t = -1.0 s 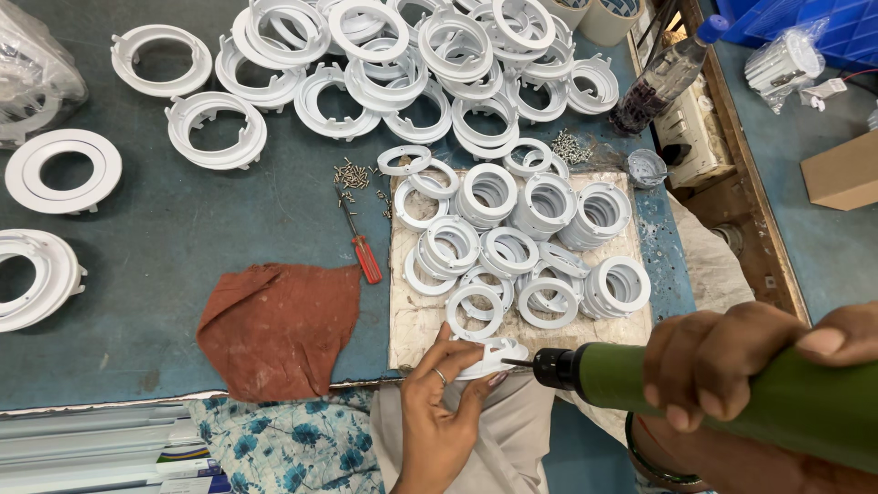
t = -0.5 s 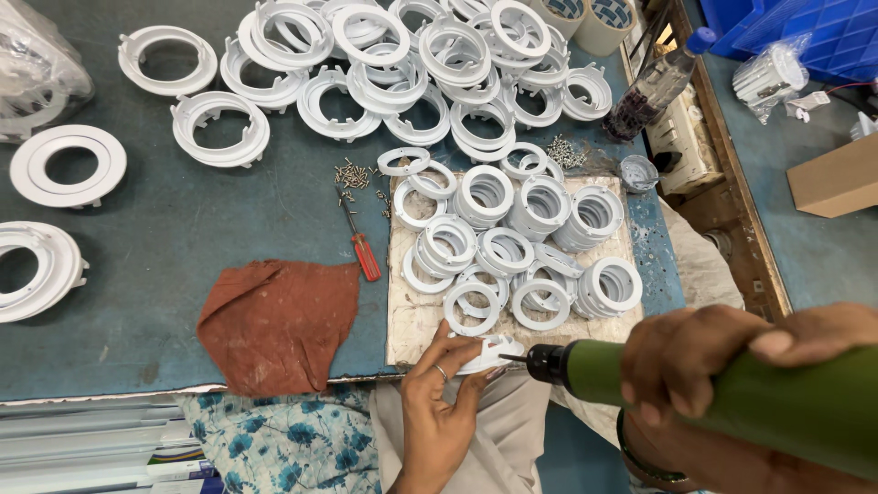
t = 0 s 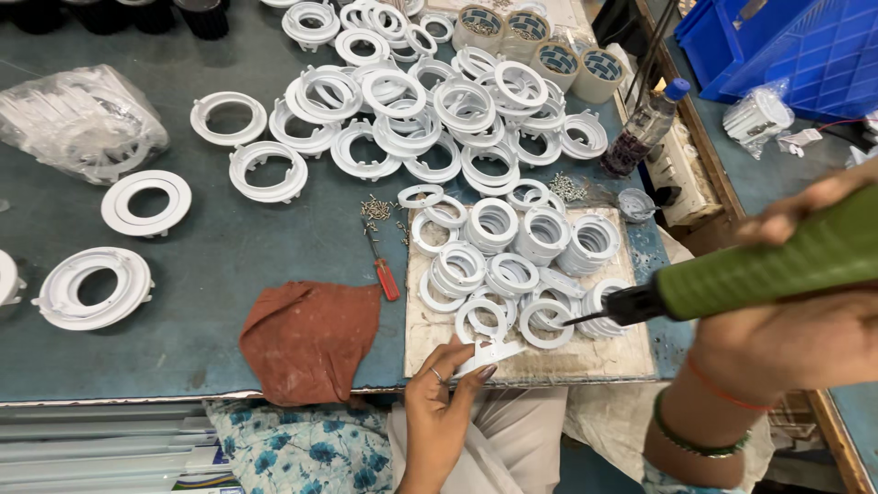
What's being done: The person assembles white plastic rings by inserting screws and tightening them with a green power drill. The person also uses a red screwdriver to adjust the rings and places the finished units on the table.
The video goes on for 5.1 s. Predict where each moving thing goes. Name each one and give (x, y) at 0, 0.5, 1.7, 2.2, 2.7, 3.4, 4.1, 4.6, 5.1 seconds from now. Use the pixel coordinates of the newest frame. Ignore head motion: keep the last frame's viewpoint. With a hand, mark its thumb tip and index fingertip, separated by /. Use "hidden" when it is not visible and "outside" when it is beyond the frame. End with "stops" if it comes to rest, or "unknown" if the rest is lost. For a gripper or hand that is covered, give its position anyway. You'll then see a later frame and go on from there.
white plastic ring assembly: (488, 357) (481, 361) (460, 334) (495, 357) (495, 357) (501, 369) (527, 362) (526, 355) (526, 355)
green power drill: (761, 269) (746, 217) (746, 217) (746, 217) (746, 217) (746, 217) (835, 243) (733, 303) (720, 311)
left hand: (481, 370)/(479, 349) (441, 344)/(465, 334) (433, 344)/(440, 319) (463, 368)/(441, 325) (473, 373)/(478, 348) (492, 381)/(488, 357) (517, 373)/(518, 352) (515, 367)/(516, 345) (514, 367)/(514, 346)
right hand: outside/(808, 208) (501, 340)/(505, 301) (514, 347)/(505, 314) (530, 356)/(515, 331) (513, 370)/(513, 333) (743, 318)/(785, 294) outside outside/(762, 321) outside/(754, 320)

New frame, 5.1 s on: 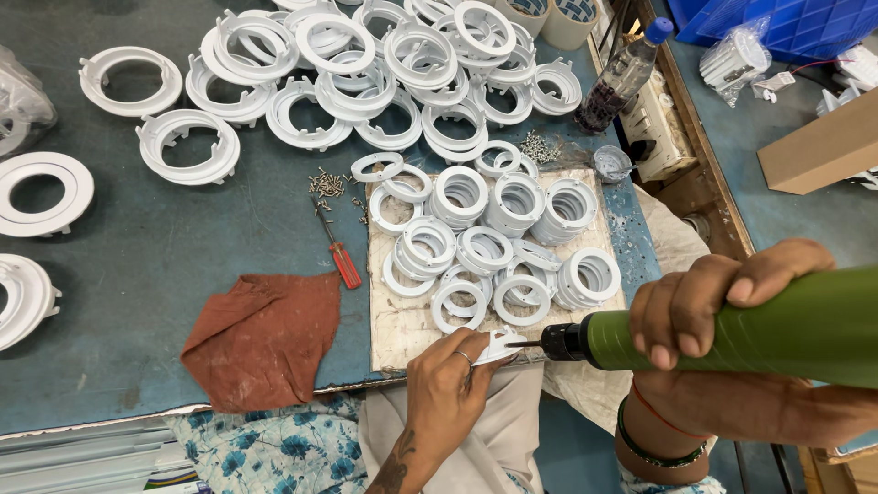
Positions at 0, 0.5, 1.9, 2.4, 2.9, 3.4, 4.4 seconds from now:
white plastic ring assembly: (498, 347) (492, 348) (446, 336) (447, 337) (463, 366) (466, 373) (448, 355)
green power drill: (727, 329) (703, 360) (763, 281) (749, 298) (802, 226) stops
left hand: (486, 361)/(485, 338) (483, 358)/(486, 337) (429, 331)/(437, 312) (437, 329)/(444, 317) (430, 346)/(457, 338) (434, 353)/(461, 341) (415, 367)/(424, 337)
right hand: outside/(742, 311) outside/(720, 335) outside/(781, 245) (826, 314)/(753, 262) (664, 336)/(707, 295) (482, 353)/(481, 325) (479, 327)/(469, 313)

